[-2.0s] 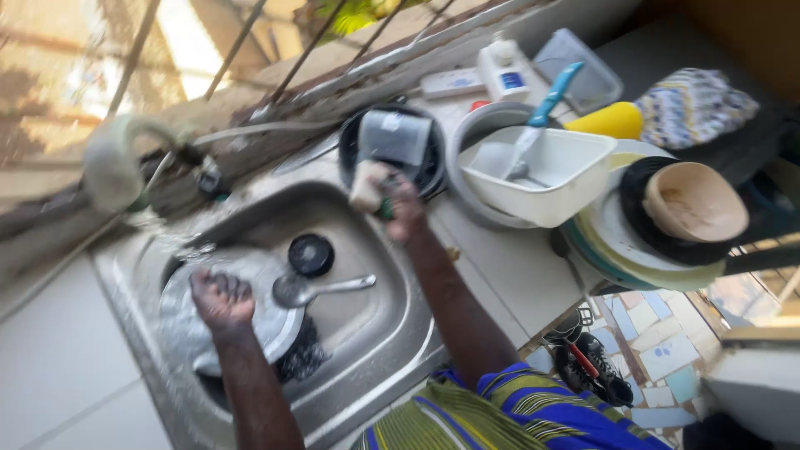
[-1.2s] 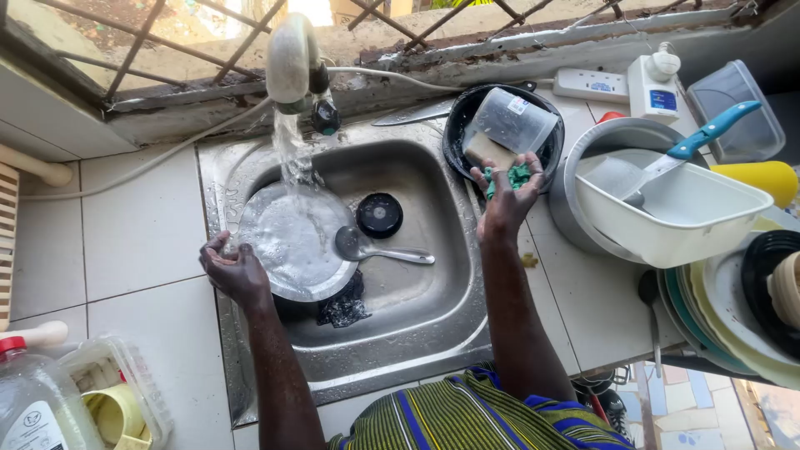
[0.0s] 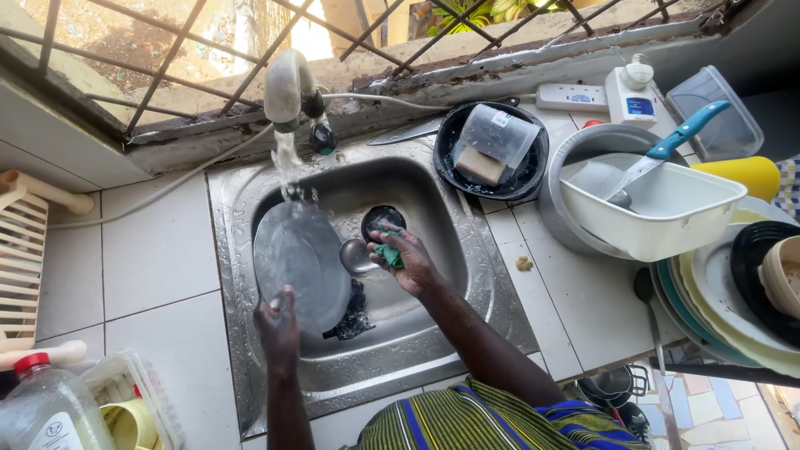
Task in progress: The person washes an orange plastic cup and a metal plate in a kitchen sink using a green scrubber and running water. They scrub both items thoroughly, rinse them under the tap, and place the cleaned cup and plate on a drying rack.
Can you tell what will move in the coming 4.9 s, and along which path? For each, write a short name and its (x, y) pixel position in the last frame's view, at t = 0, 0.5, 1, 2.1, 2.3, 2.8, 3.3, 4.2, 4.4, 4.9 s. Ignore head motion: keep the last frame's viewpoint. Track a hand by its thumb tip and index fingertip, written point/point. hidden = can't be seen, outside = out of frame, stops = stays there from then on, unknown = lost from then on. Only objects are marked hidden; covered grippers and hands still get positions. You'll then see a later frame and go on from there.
round metal plate: (301, 267) (353, 255) (358, 261) (373, 246) (356, 260) (360, 257) (380, 255) (380, 260) (375, 261) (381, 258)
green scrubber: (389, 251) (382, 233) hidden hidden (442, 184) (419, 180) (330, 227) (349, 221) (372, 183) (353, 219)
left hand: (294, 290)/(299, 303) (344, 289)/(325, 259) (338, 313)/(344, 309) (317, 284)/(312, 258) (331, 296)/(308, 269) (334, 297)/(317, 256) (353, 295)/(339, 247) (352, 304)/(340, 258) (352, 306)/(346, 257) (352, 300)/(340, 250)
right hand: (382, 236)/(381, 226) (359, 237)/(370, 211) (344, 235)/(349, 193) (324, 273)/(309, 241) (364, 196)/(364, 171) (354, 206)/(353, 176) (338, 235)/(328, 198) (346, 229)/(330, 200) (370, 200)/(367, 169) (345, 223)/(331, 193)

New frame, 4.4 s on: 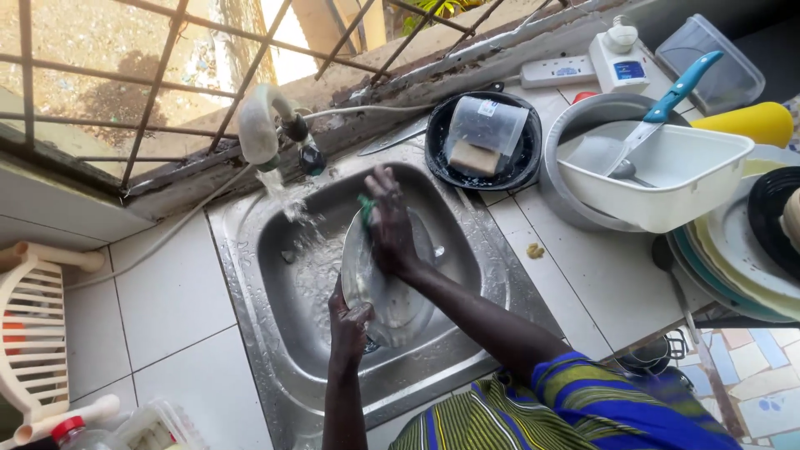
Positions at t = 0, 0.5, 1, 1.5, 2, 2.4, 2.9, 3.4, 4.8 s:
round metal plate: (386, 271) (392, 268) (380, 280) (370, 287) (375, 292) (370, 295) (356, 295) (365, 298) (356, 296)
green scrubber: (366, 210) (360, 248) (321, 271) stops
left hand: (371, 320)/(357, 272) (370, 315)/(350, 267) (347, 318)/(315, 288) (332, 328)/(323, 326) (337, 333)/(307, 304) (333, 336)/(307, 310) (325, 338)/(296, 312) (330, 341)/(306, 315) (324, 338)/(304, 323)
right hand: (371, 214)/(363, 184) (350, 241)/(332, 214) (334, 213)/(333, 188) (317, 146)/(300, 168) (291, 156)/(316, 154) (292, 174)/(316, 141) (316, 151)/(304, 171) (289, 163)/(311, 162) (292, 155)/(303, 147)

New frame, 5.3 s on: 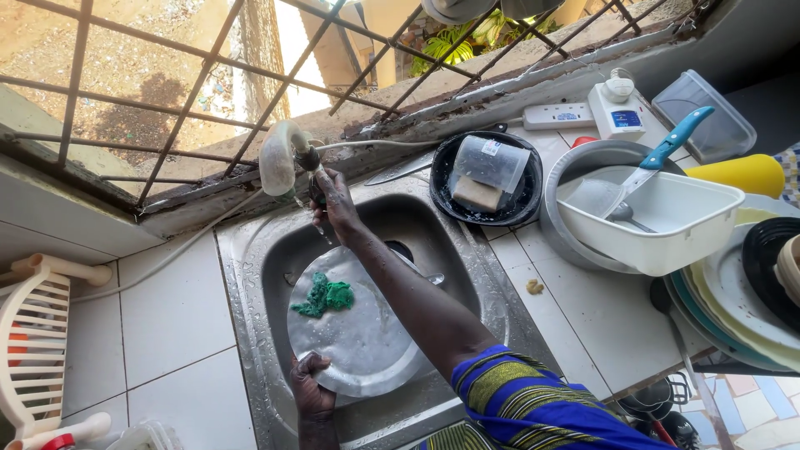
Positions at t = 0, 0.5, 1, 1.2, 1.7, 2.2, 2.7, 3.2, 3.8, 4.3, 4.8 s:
round metal plate: (359, 321) (357, 321) (353, 320) (351, 312) (357, 301) (325, 291) (320, 293) (323, 293) (336, 298) (343, 304) (356, 301)
green scrubber: (324, 296) (324, 296) (324, 296) (324, 296) (318, 314) (312, 330) (333, 324) (345, 295) (383, 238) (331, 364) (342, 278)
left hand: (324, 361)/(305, 340) (323, 362)/(299, 335) (319, 363)/(289, 333) (323, 352)/(297, 327) (332, 350)/(322, 336) (292, 329)/(295, 321) (268, 328)/(270, 314) (275, 332)/(267, 319) (287, 324)/(275, 315) (295, 306)/(326, 305) (337, 334)/(327, 324)
right hand: (320, 171)/(318, 173) (310, 177)/(322, 168) (307, 181)/(332, 165) (313, 255)/(327, 218) (312, 349)/(284, 316) (325, 361)/(308, 317) (335, 345)/(322, 301) (338, 322)/(333, 278) (363, 255)/(366, 247) (342, 358)/(327, 341) (350, 278)/(333, 256)

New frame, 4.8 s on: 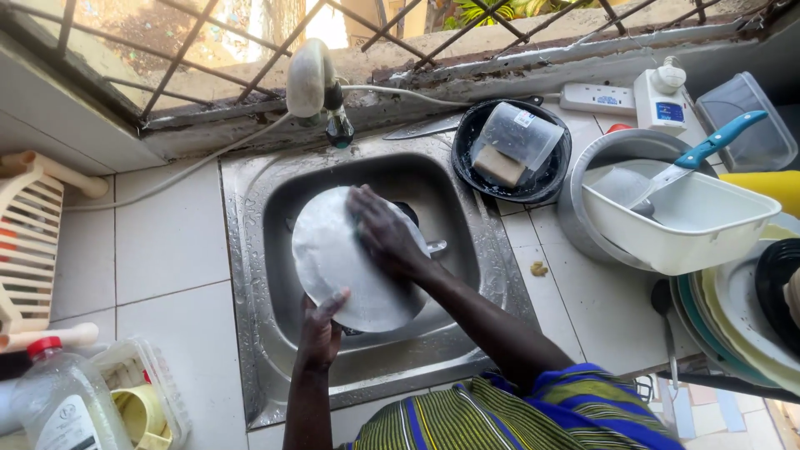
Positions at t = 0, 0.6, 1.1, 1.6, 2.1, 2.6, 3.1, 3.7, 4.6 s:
round metal plate: (360, 260) (366, 261) (362, 258) (330, 231) (349, 246) (351, 248) (323, 237) (340, 247) (370, 276)
green scrubber: (360, 230) hidden hidden hidden hidden hidden hidden hidden (382, 205)
left hand: (337, 290)/(327, 278) (345, 312)/(341, 291) (322, 320)/(348, 298) (308, 272)/(304, 252) (337, 297)/(322, 275) (331, 304)/(329, 293) (299, 272)/(292, 255) (341, 299)/(314, 263) (361, 277)/(368, 267)
right hand: (358, 236)/(344, 211) (323, 294)/(295, 274) (324, 245)/(301, 218) (325, 285)/(308, 248) (329, 262)/(313, 229) (312, 280)/(293, 248) (339, 274)/(336, 230) (332, 267)/(319, 240) (379, 171)/(393, 199)

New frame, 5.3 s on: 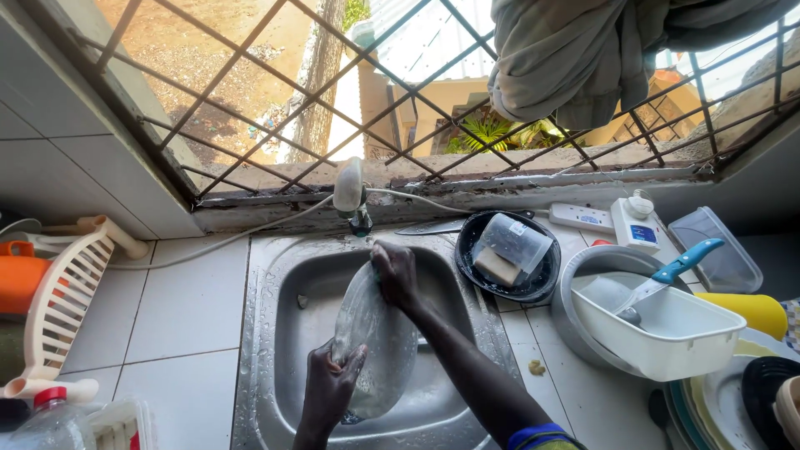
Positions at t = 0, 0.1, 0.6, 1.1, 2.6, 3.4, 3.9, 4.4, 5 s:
green scrubber: (378, 271) (375, 269) (378, 267) (367, 289) hidden hidden hidden hidden hidden
left hand: (368, 346)/(367, 358) (368, 347)/(367, 361) (359, 351)/(360, 365) (355, 358)/(355, 353) (365, 377)/(357, 364) (364, 377)/(348, 354) (368, 379)/(347, 348) (363, 371)/(345, 346) (362, 375)/(340, 337)
right hand: (373, 251)/(385, 268) (372, 252)/(381, 267) (380, 253)/(369, 257) (364, 264)/(372, 284) (319, 305)/(339, 312) (351, 254)/(368, 274) (315, 311)/(330, 316) (308, 307)/(325, 313) (340, 260)/(352, 277)

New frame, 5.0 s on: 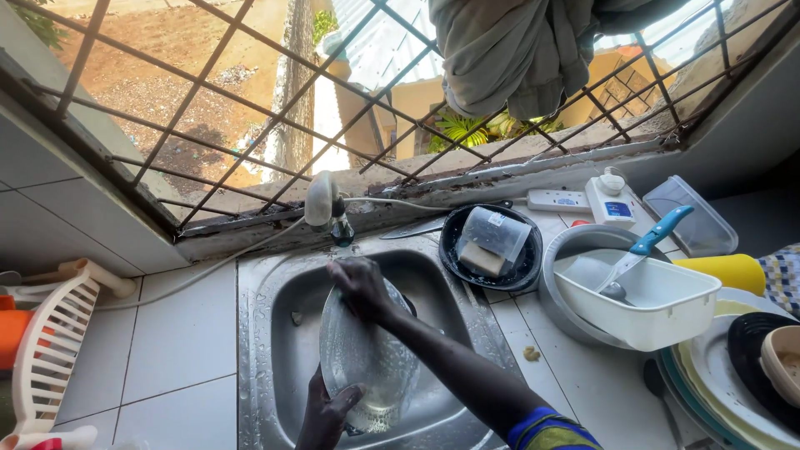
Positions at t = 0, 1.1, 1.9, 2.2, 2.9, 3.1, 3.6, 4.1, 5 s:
round metal plate: (369, 351) (374, 347) (383, 337) (380, 336) (389, 331) (387, 336) (389, 344) (393, 346) (367, 335)
left hand: (362, 385)/(337, 350) (362, 389)/(342, 367) (364, 378)/(357, 360) (366, 401)/(378, 385) (385, 381)/(379, 362) (371, 389)/(380, 380) (371, 391)/(380, 386) (377, 392)/(364, 361) (351, 379)/(322, 352)
right hand: (325, 274)/(339, 289) (324, 271)/(336, 283) (287, 348)/(306, 347) (332, 270)/(340, 278) (297, 347)/(316, 348) (320, 287)/(341, 299) (321, 292)/(323, 304) (311, 313)/(318, 317) (324, 315)/(314, 281)

